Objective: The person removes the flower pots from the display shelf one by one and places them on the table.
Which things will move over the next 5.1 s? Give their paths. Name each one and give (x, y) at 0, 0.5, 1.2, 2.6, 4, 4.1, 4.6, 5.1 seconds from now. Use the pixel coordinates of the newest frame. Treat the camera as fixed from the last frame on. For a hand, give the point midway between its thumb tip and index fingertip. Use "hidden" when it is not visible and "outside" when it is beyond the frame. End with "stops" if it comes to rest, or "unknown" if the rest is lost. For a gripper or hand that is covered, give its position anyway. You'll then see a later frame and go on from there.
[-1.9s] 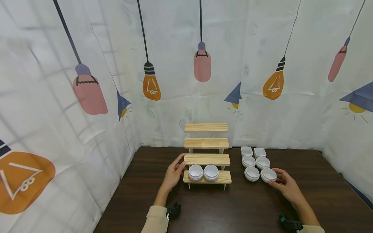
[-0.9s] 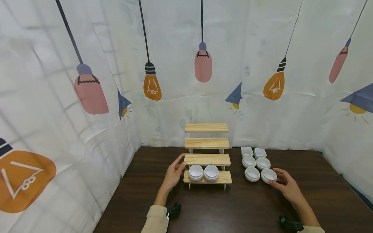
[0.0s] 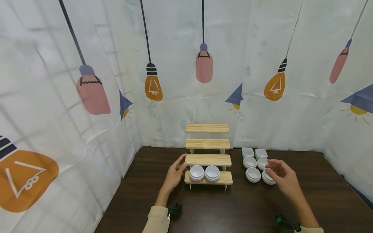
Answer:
round white flower pot: (212, 173) (212, 173) (212, 173) (212, 173) (215, 172) (215, 172) (218, 171) (220, 170)
right hand: (264, 167) (244, 169) (219, 174) (208, 174) (210, 173) (210, 173) (212, 171) (214, 170)

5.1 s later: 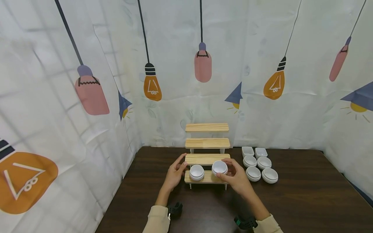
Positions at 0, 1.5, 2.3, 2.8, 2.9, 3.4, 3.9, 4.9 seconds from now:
round white flower pot: (220, 169) (225, 168) (235, 173) (241, 175) (242, 176) (248, 178) (252, 180) (255, 184)
right hand: (214, 169) (220, 168) (231, 174) (237, 176) (238, 177) (244, 179) (248, 181) (251, 184)

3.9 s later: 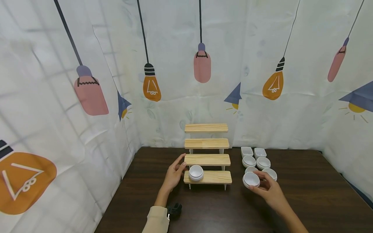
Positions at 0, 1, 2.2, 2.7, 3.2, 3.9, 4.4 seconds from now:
round white flower pot: (251, 180) (254, 184) (257, 187) stops
right hand: (247, 181) (251, 184) (253, 187) stops

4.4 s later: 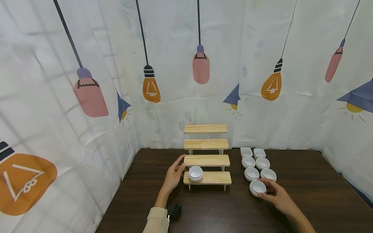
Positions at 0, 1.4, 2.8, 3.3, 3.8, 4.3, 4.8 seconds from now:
right hand: (254, 188) (221, 178) (192, 175) stops

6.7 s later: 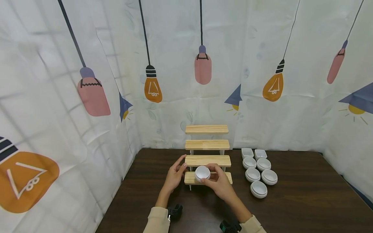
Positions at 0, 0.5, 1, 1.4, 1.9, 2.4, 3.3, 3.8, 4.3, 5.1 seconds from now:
round white flower pot: (202, 174) (203, 173) (204, 174) (205, 174) (209, 173) (216, 173) (230, 174) (237, 174) (245, 177) (262, 179)
right hand: (197, 175) (198, 175) (199, 174) (200, 174) (204, 174) (212, 174) (227, 175) (233, 176) (242, 177) (260, 180)

